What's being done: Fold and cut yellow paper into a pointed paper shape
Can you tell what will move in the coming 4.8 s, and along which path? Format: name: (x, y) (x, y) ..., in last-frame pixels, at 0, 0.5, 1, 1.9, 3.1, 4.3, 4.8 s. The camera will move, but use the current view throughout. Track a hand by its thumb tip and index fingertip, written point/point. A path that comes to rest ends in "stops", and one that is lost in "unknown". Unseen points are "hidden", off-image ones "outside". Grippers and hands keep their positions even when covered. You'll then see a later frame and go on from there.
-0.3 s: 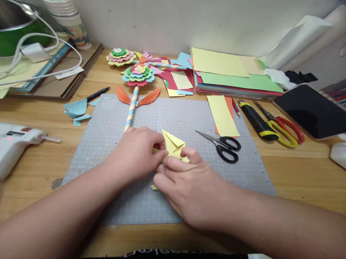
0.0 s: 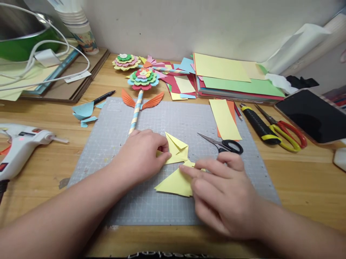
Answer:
folded yellow pointed paper shape: (176, 167) (180, 166) (180, 165) (183, 162) (181, 165) (184, 167) (181, 168)
left hand: (169, 154)/(164, 157) (169, 162)/(170, 167) (156, 180)/(159, 182) (165, 174)/(185, 166) (137, 189)/(169, 165) (182, 176)/(179, 162) (174, 160)/(179, 151)
right hand: (192, 192)/(192, 193) (197, 166)/(183, 167) (197, 168)/(184, 162) (207, 164)/(205, 174) (197, 172)/(189, 165) (192, 185)/(190, 163) (209, 146)/(198, 139)

